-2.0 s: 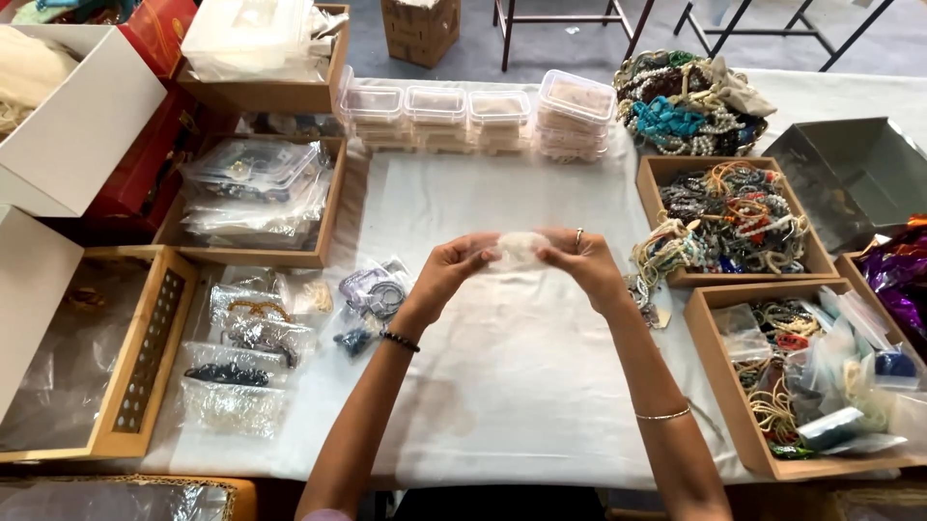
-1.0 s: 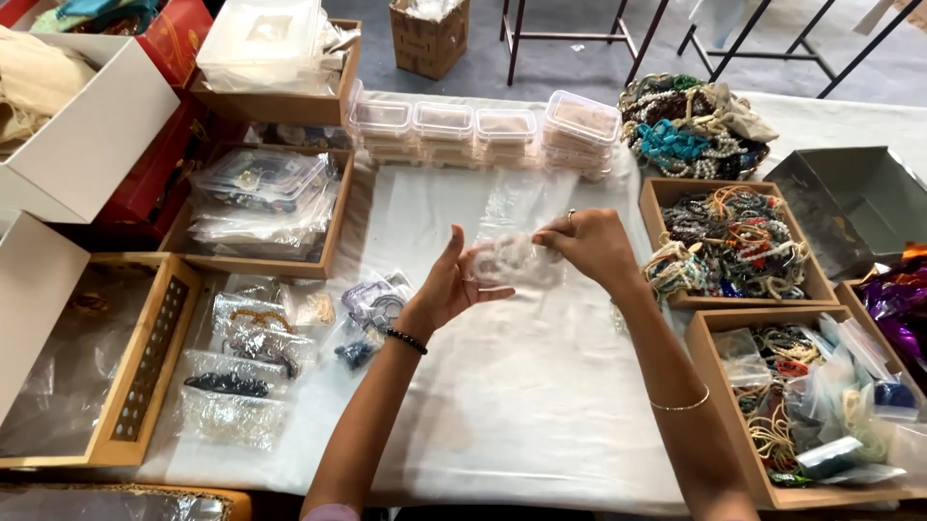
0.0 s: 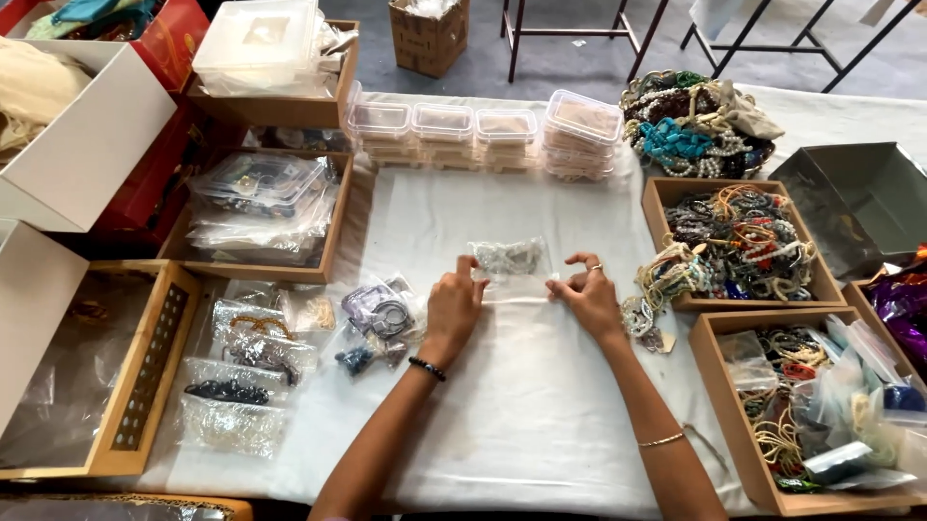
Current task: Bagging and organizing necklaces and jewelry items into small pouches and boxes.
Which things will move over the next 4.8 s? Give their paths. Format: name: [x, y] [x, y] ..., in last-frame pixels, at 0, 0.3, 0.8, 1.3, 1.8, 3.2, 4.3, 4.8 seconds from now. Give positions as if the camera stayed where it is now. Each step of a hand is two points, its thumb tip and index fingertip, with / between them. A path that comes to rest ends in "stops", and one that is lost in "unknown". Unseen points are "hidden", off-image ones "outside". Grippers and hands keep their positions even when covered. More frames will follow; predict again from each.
clear zip bag of translucent beads: [510, 263] [508, 264] [510, 265] [520, 293] [529, 309] [534, 312] [197, 456] [214, 449]
left hand: [487, 282]/[478, 276] [500, 306]/[496, 283] [491, 302]/[493, 293] [504, 298]/[502, 279] [507, 306]/[509, 296] [498, 306]/[496, 302] [518, 308]/[514, 293] [526, 318]/[523, 308]
right hand: [548, 282]/[560, 271] [542, 286]/[546, 277] [539, 303]/[535, 286] [547, 286]/[546, 280] [564, 278]/[560, 272] [567, 299]/[559, 294] [239, 454]/[203, 445] [353, 385]/[338, 372]

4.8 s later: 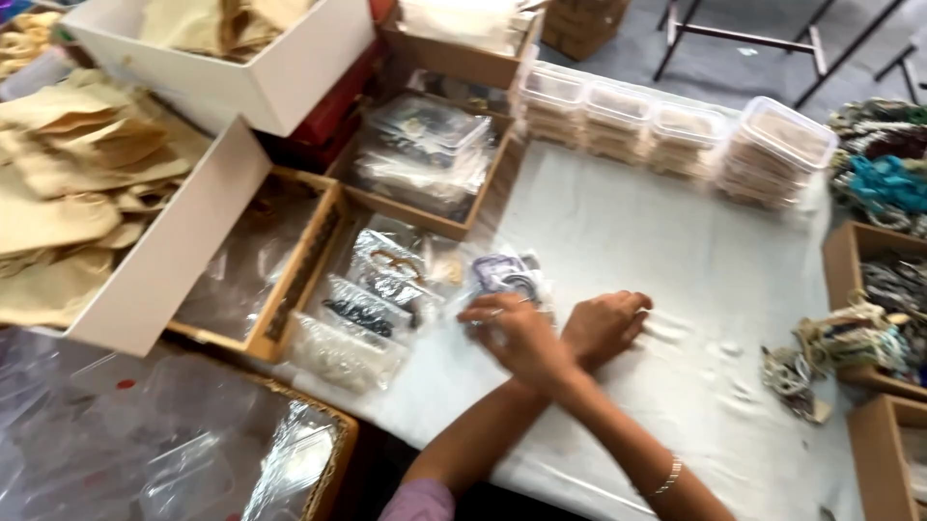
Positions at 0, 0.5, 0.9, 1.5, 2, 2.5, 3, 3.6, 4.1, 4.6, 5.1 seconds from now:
beige drawstring pouch: hidden hidden hidden hidden [534, 105] [625, 256] [629, 265] [612, 274] [611, 272] [712, 252] [721, 260]
small bag of dark beads: [521, 287] [521, 287] [521, 287] [521, 287] [525, 286] [692, 300] [679, 300] hidden hidden hidden hidden
small bag of purple beads: [495, 272] [495, 272] [495, 272] [495, 272] [495, 272] [495, 272] [495, 272] [495, 272] [495, 272] [495, 272] [474, 272]
left hand: [646, 315]/[644, 305] [572, 271]/[564, 269] [186, 146]/[171, 151] [58, 90]/[50, 96] [545, 120]/[533, 119] [633, 289]/[628, 279] [663, 300]/[652, 297] [664, 300]/[659, 292] [675, 308]/[670, 299] [547, 257]/[511, 221] [512, 258]/[486, 232]
right hand: [472, 333]/[461, 318] [661, 311]/[651, 302] [630, 319]/[624, 312] [626, 311]/[621, 307] [533, 285]/[549, 276] [723, 301]/[719, 293] [686, 298]/[687, 300] [657, 304]/[656, 286] [653, 310]/[642, 276] [711, 312]/[701, 292] [653, 326]/[625, 300]

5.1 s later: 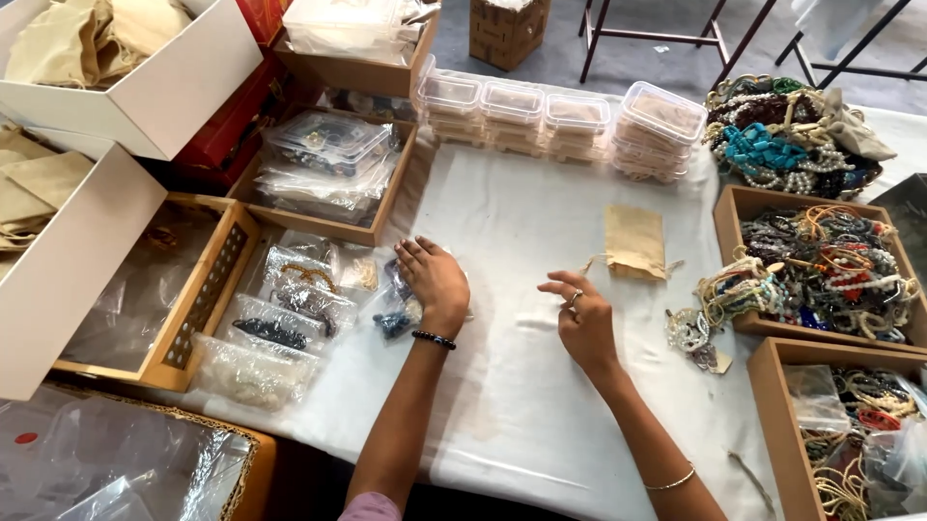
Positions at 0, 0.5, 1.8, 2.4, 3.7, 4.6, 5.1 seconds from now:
small bag of purple beads: [401, 275] [547, 270] [576, 286] [620, 269] [592, 285] [575, 280] [571, 281]
beige drawstring pouch: hidden hidden hidden [552, 254] [543, 268] [526, 264] [536, 256]
left hand: [441, 258]/[413, 235] [579, 308]/[610, 265] [342, 136]/[323, 107] [563, 292]/[566, 283] [582, 294]/[580, 286] [564, 280]/[556, 274] [564, 282]/[560, 270]
right hand: [572, 310]/[543, 287] [593, 277]/[564, 266] [596, 295]/[594, 288] [643, 278]/[638, 273] [595, 289]/[598, 287] [576, 292]/[576, 292] [573, 292]/[573, 293]

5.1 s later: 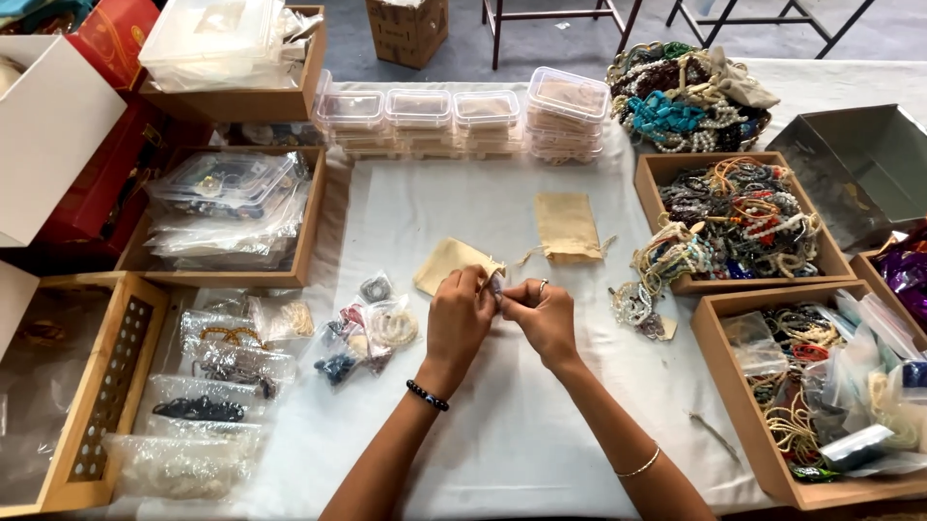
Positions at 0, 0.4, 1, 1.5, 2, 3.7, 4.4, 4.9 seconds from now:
beige drawstring pouch: [456, 268] [467, 265] [493, 281] [468, 267] [467, 273] [553, 231] stops
left hand: [489, 290]/[483, 278] [500, 291]/[495, 283] [490, 279]/[455, 253] [452, 268]/[465, 241] [400, 265]/[468, 247] unknown
right hand: [501, 297]/[502, 297] [517, 284]/[518, 285] [530, 275]/[528, 266] [488, 241]/[486, 229] [521, 235]/[520, 226] [499, 294]/[501, 291] [446, 336]/[440, 334] [389, 348]/[389, 314]

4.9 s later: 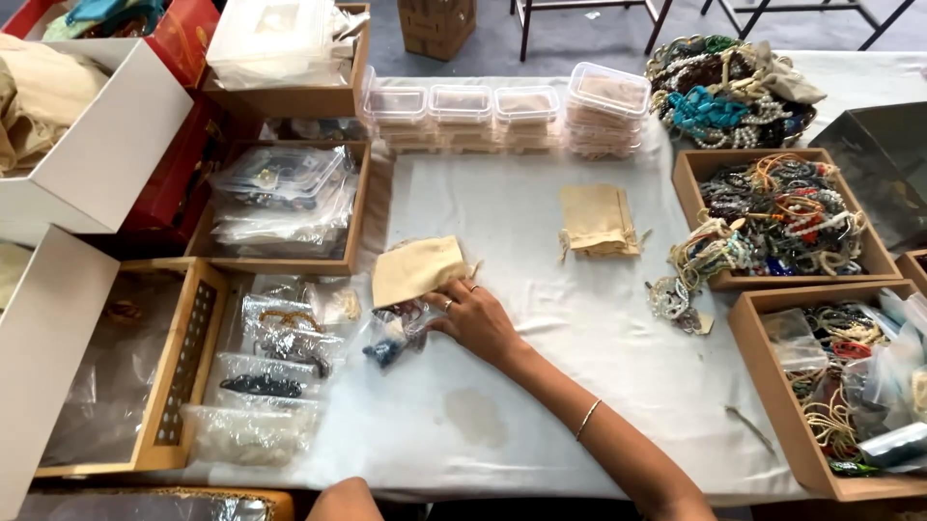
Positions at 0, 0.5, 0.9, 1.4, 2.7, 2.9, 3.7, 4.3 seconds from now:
beige drawstring pouch: [417, 269] [417, 269] [417, 269] [468, 236] [510, 261] [512, 262] [511, 266] [512, 282]
small bag of cream beads: hidden [460, 284] [518, 276] [514, 279] [566, 282] [576, 274] [567, 288] [575, 261]
right hand: [426, 329]/[426, 297] [460, 301]/[457, 294] [513, 304]/[517, 281] [544, 282]/[559, 266] [570, 272]/[558, 265] [561, 281]/[563, 268] [573, 278]/[566, 274] [553, 275]/[550, 268]

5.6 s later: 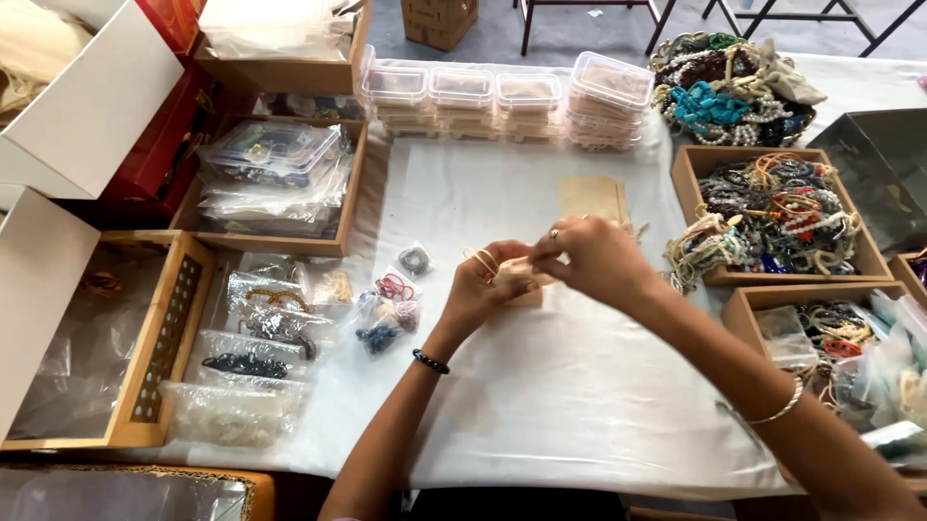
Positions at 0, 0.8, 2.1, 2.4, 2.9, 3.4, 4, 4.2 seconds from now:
beige drawstring pouch: [519, 282] [531, 269] [616, 186] stops
small beige drawstring pouch: hidden hidden outside outside [481, 219] [481, 219] [487, 216] [517, 241]
tiny bag of grey beads: [413, 260] [413, 260] [413, 260] [413, 260] [445, 262] [472, 263] [543, 275] [536, 282]
left hand: [531, 280]/[528, 250] [531, 290]/[528, 260] outside outside [449, 215]/[427, 202] [468, 274]/[463, 249] [484, 245]/[480, 240] [509, 262]/[505, 257]
right hand: [537, 265]/[533, 255] [550, 264]/[550, 258] [652, 234]/[664, 211] [616, 248]/[618, 234] [510, 295]/[506, 285] [511, 288]/[508, 265] [553, 271]/[551, 262] [548, 277]/[542, 270]

